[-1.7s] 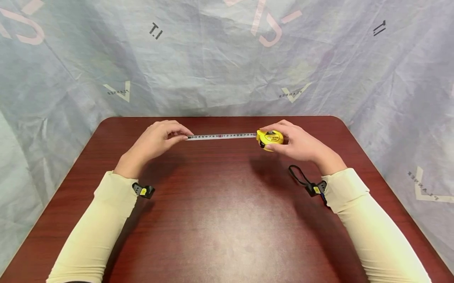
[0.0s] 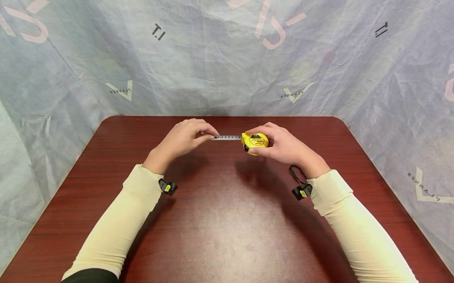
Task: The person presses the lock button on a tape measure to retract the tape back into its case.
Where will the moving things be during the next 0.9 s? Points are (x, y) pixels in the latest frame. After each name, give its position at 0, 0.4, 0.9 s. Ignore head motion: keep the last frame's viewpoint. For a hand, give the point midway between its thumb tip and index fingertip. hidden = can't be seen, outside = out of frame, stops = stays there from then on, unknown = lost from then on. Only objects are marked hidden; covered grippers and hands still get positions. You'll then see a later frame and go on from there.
left hand: (216, 137) (221, 139) (226, 140)

